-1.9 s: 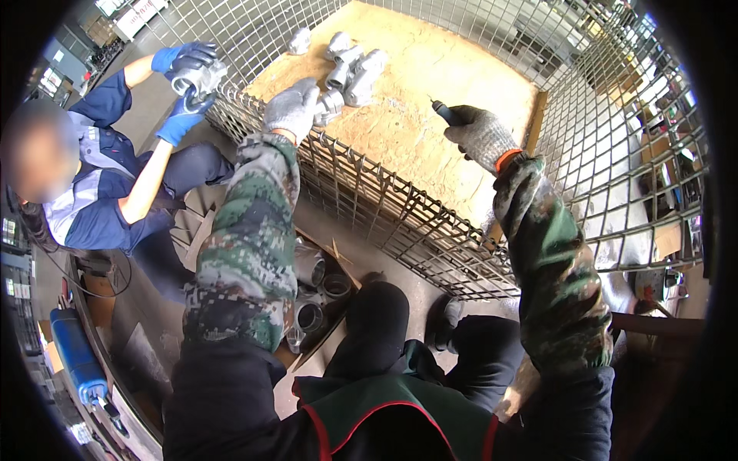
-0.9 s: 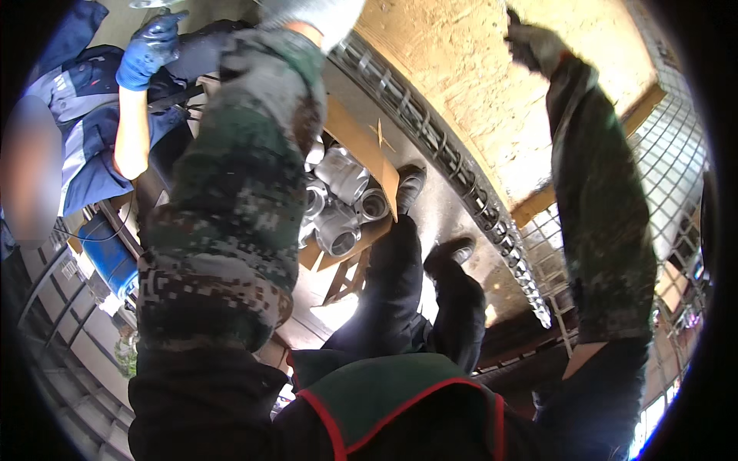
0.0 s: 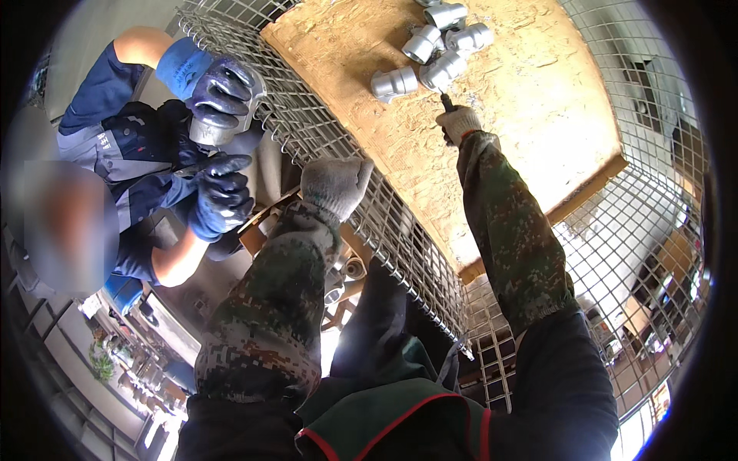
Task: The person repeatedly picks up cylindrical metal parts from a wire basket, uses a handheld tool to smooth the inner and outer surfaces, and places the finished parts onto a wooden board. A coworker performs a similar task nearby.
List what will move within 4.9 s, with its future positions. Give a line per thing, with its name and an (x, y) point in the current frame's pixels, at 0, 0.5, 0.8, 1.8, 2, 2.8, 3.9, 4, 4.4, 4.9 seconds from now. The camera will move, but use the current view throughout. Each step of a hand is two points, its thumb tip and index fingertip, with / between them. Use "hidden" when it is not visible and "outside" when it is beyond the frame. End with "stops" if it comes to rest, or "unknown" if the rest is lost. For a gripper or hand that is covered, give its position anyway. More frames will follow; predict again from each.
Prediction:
deburring tool with dark handle: (447, 104) (406, 93) (466, 64) (457, 88) hidden hidden hidden hidden (475, 46) (480, 44)
silver cylindrical metal fitting: (394, 83) (382, 93) (404, 137) (426, 162) stops
silver cylindrical metal fitting: (443, 69) (443, 69) (442, 73) hidden hidden (445, 113) stops
silver cylindrical metal fitting: (422, 44) (422, 44) (422, 44) (422, 44) (431, 44) (384, 143) stops
silver cylindrical metal fitting: (469, 39) (469, 39) (469, 39) (469, 39) (469, 39) (461, 58) (358, 102) stops
silver cylindrical metal fitting: (445, 15) (445, 15) (445, 15) (445, 15) (445, 15) (445, 15) (494, 128) (481, 158) (430, 142) (430, 142)
left hand: (370, 164)/(353, 176) (373, 170)/(354, 185) (371, 173)/(353, 188) (372, 176)/(351, 191) (372, 186)/(353, 198) (374, 186)/(352, 199) (350, 222)/(351, 201) (351, 217)/(352, 199) (353, 209)/(350, 195) (376, 204)/(352, 213)
right hand: (436, 117)/(441, 121) (397, 103)/(407, 107) (447, 67)/(457, 66) (437, 78)/(432, 88) (420, 43)/(422, 50) (467, 75)/(477, 70) (496, 124)/(497, 124) (487, 152)/(487, 147) (466, 54)/(468, 46) outside

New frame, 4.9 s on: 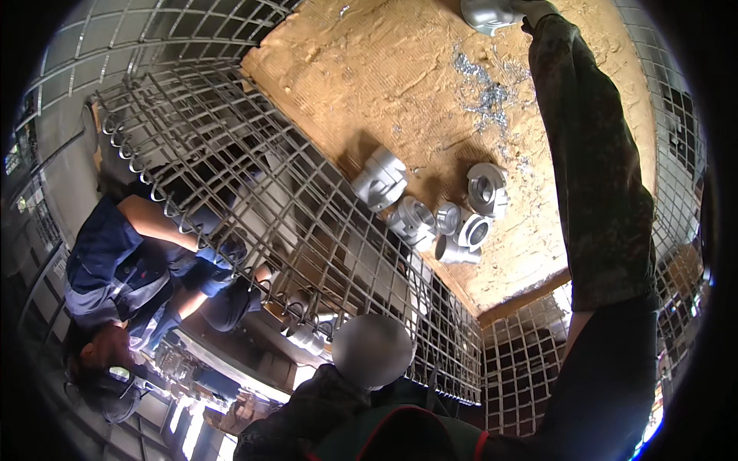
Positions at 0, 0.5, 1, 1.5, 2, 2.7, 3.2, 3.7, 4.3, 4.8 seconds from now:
deburring tool with dark handle: (534, 80) (541, 79) hidden hidden hidden (536, 171) (483, 392) (443, 449) (459, 434) hidden
silver cylindrical metal fitting: (489, 12) (440, 189) (440, 189) (440, 189) (440, 189) (440, 189) (440, 189) (440, 189) (440, 189) hidden
silver cylindrical metal fitting: outside outside outside outside (436, 4) (472, 146) (446, 371) (409, 425) (426, 421) hidden
left hand: (410, 344)/(388, 357) (410, 343)/(388, 357) (476, 286)/(468, 277) outside outside (493, 184)/(476, 155) (446, 422)/(443, 409) outside/(408, 449) (421, 440)/(423, 433) (439, 410)/(437, 401)
right hand: (489, 7)/(494, 3) (533, 92)/(538, 78) (518, 93)/(526, 81) (521, 95)/(529, 85) (515, 92)/(522, 78) (542, 142)/(527, 133) (475, 407)/(458, 360) (423, 460)/(419, 417) (438, 436)/(445, 415) (420, 418)/(415, 408)

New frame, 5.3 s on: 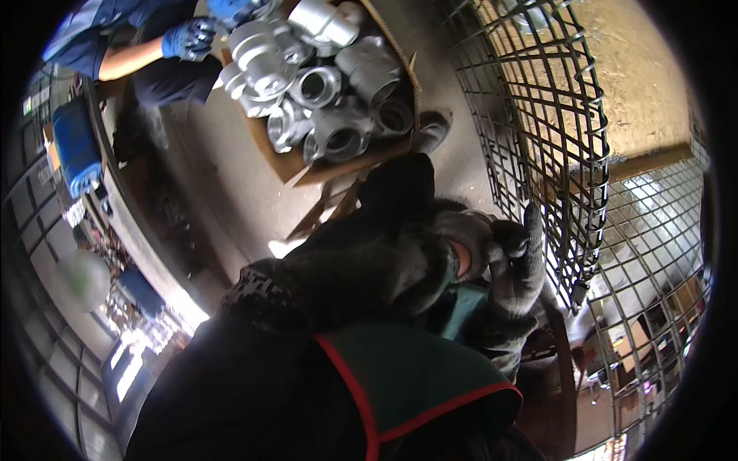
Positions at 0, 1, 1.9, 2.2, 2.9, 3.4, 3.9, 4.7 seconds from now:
deburring tool with dark handle: hidden (449, 344) (440, 343) (462, 333) (483, 333) (468, 318) (461, 322) (451, 327)
silver cylindrical metal fitting: hidden (439, 295) (436, 315) (420, 322) (437, 311) (437, 324) (487, 254) (417, 305)
left hand: (484, 251)/(480, 242) (410, 295)/(435, 286) (404, 321)/(416, 306) (389, 328)/(408, 314) (405, 317)/(427, 304) (414, 324)/(426, 313) (467, 270)/(472, 246) (407, 297)/(423, 286)
right hand: (489, 249)/(529, 208) (443, 349)/(459, 342) (441, 357)/(447, 346) (457, 350)/(473, 327) (466, 332)/(474, 318) (450, 321)/(461, 297) (479, 259)/(497, 257) (442, 329)/(448, 306)

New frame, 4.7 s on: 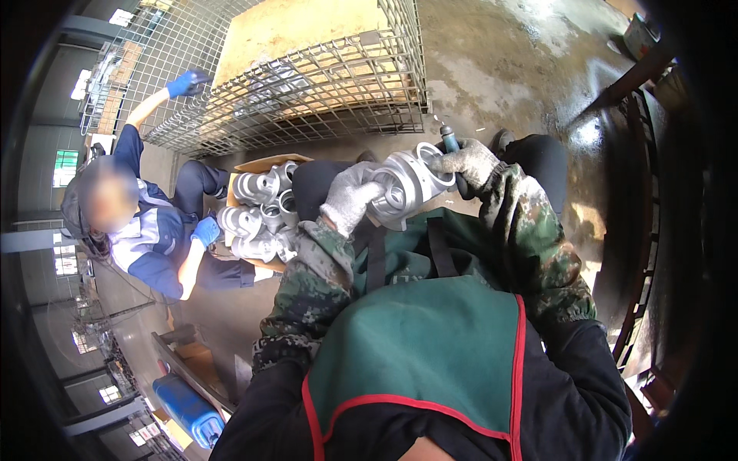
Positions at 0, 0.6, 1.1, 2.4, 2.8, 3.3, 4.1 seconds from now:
deburring tool with dark handle: (454, 154) (457, 167) (432, 163) (411, 175) (419, 166) (396, 150) (393, 183)
silver cylindrical metal fitting: (407, 184) (408, 168) (375, 173) (364, 168) (365, 176) (366, 185) (358, 171)
left hand: (381, 185)/(384, 172) (406, 197)/(394, 170) (385, 205)/(374, 176) (372, 204)/(367, 175) (360, 209)/(355, 181) (350, 216)/(349, 181) (362, 203)/(356, 179)
right hand: (431, 156)/(432, 158) (437, 172)/(437, 170) (421, 176)/(427, 163) (391, 198)/(413, 174) (420, 186)/(417, 163) (411, 135)/(392, 129) (424, 168)/(421, 165)

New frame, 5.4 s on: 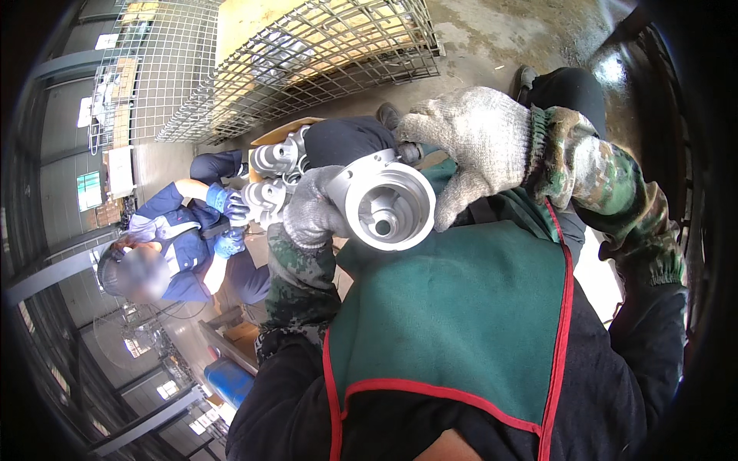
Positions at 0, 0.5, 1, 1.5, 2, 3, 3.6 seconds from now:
deburring tool with dark handle: (409, 151) (423, 157) (448, 128) (447, 100) (444, 107) (439, 120) (441, 135)
silver cylindrical metal fitting: (382, 201) (381, 198) (384, 158) (377, 111) (382, 107) (406, 134) (397, 155)
left hand: (359, 211)/(360, 176) (366, 221)/(370, 176) (368, 188)/(361, 142) (391, 141)/(365, 118) (401, 123)/(356, 98) (424, 150)/(400, 130) (394, 153)/(390, 145)
right hand: (447, 221)/(413, 134) (447, 226)/(416, 137) (434, 176)/(447, 126) (418, 123)/(440, 108) (420, 108)/(439, 119) (441, 161)/(439, 111) (452, 163)/(444, 130)

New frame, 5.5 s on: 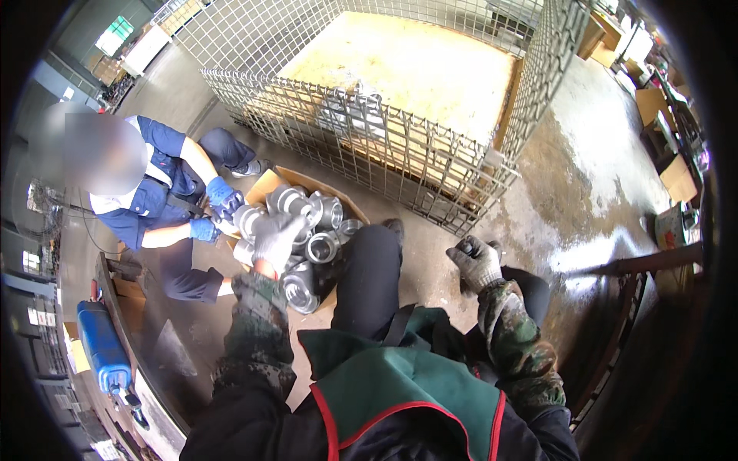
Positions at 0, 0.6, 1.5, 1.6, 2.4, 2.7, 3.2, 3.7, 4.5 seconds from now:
deburring tool with dark handle: (466, 247) (453, 246) hidden hidden hidden (448, 232) (465, 262) (488, 308) (488, 293)
silver cylindrical metal fitting: hidden hidden (369, 93) (373, 93) (413, 53) (391, 77) (488, 213) (486, 254) (460, 277)
left hand: (301, 216)/(300, 214) (390, 61)/(370, 54) (394, 97)/(385, 96) (397, 97)/(387, 97) (409, 25)/(411, 35) (340, 53)/(368, 46) (439, 167)/(477, 190) (463, 282)/(482, 250) (442, 311)/(450, 285)
right hand: (448, 255)/(461, 259) (439, 251)/(448, 251) (432, 233)/(439, 237) (434, 235)/(440, 239) (437, 237)/(446, 237) (434, 235)/(441, 229) (515, 228)/(520, 212) (498, 273)/(491, 276) (458, 325)/(489, 291)

